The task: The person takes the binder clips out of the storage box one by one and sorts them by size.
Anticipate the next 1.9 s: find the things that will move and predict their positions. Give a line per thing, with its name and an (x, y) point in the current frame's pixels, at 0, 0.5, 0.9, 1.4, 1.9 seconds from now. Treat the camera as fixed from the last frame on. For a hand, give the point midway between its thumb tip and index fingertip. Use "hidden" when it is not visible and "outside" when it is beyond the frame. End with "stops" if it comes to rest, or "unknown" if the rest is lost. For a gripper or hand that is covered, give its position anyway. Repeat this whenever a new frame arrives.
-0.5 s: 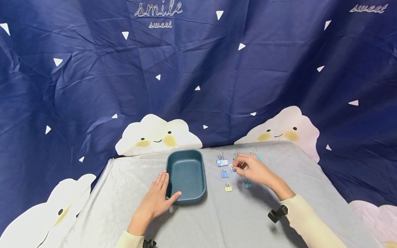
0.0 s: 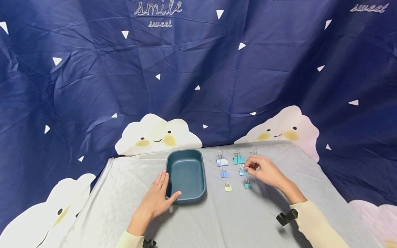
small blue binder clip: (244, 172) (254, 176) (261, 180) (265, 184) hidden
right hand: (250, 169) (260, 175) (267, 178) (272, 182) unknown

